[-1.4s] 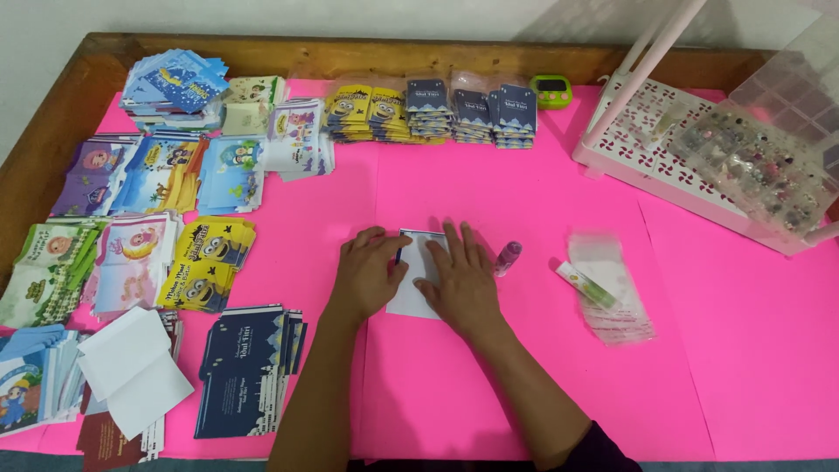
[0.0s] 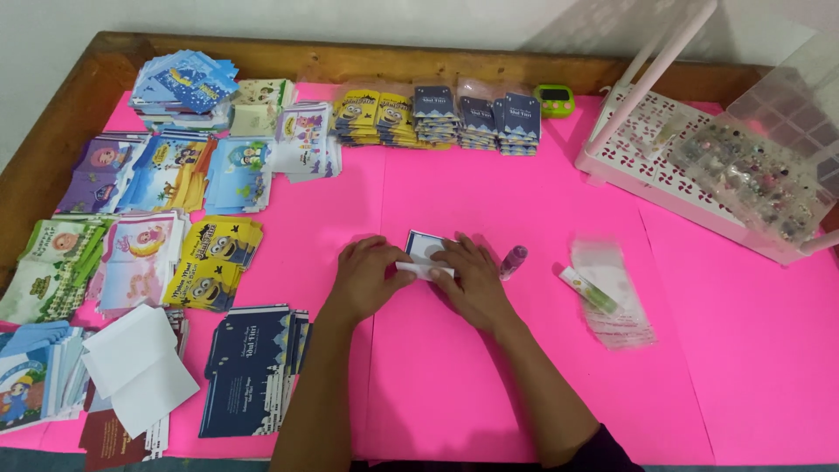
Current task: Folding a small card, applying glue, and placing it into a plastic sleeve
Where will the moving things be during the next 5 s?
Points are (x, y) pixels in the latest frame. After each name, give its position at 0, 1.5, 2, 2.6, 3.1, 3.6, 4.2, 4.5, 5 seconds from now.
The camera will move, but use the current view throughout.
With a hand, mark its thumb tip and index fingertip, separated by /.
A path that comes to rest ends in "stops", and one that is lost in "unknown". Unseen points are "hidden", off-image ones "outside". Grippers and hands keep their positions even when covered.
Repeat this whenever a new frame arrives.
navy and white paper envelope card: (423, 257) (429, 265) (432, 248) (444, 237) (444, 242) (439, 240) (446, 244) (446, 245) (434, 230)
left hand: (411, 276)/(412, 264) (423, 253)/(422, 249) (411, 236)/(411, 236) (414, 242)/(422, 235) (418, 250)/(422, 242) (416, 247)/(414, 240) (428, 254)/(421, 245) (422, 254)/(418, 238) (408, 240)/(396, 218)
right hand: (429, 271)/(430, 259) (445, 256)/(473, 222) (428, 264)/(450, 229) (453, 249)/(474, 225) (453, 245)/(464, 228) (450, 244)/(446, 235) (450, 243)/(448, 244) (452, 241)/(449, 246) (438, 252)/(446, 239)

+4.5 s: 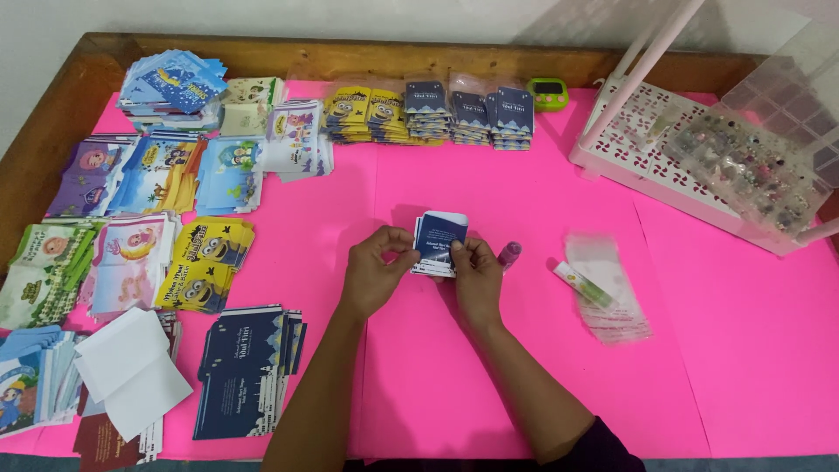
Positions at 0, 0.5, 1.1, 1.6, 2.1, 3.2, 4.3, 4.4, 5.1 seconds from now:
navy and white paper envelope card: (439, 244) (427, 229) (425, 226) (424, 232) (435, 232) (434, 253) (424, 245) (430, 241) (439, 222)
left hand: (416, 253)/(411, 238) (401, 240)/(388, 218) (411, 251)/(389, 210) (413, 258)/(385, 203) (420, 264)/(396, 206) (415, 256)/(417, 260) (399, 233)/(404, 238) (406, 232)/(408, 238) (412, 226)/(415, 229)
right hand: (445, 241)/(442, 245) (432, 252)/(440, 238) (445, 253)/(453, 241) (454, 253)/(451, 245) (445, 246)/(445, 242) (453, 240)/(448, 243) (433, 249)/(435, 243) (439, 248)/(440, 242) (446, 245)/(445, 240)

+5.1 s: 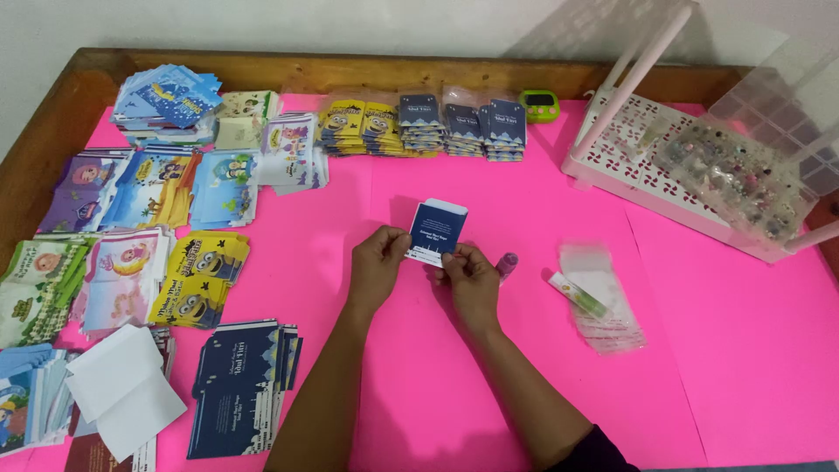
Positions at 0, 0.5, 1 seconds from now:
navy and white paper envelope card: (435, 232) (425, 244) (427, 256)
right hand: (442, 255)/(442, 249) (436, 255)/(428, 260) (440, 254)/(434, 262)

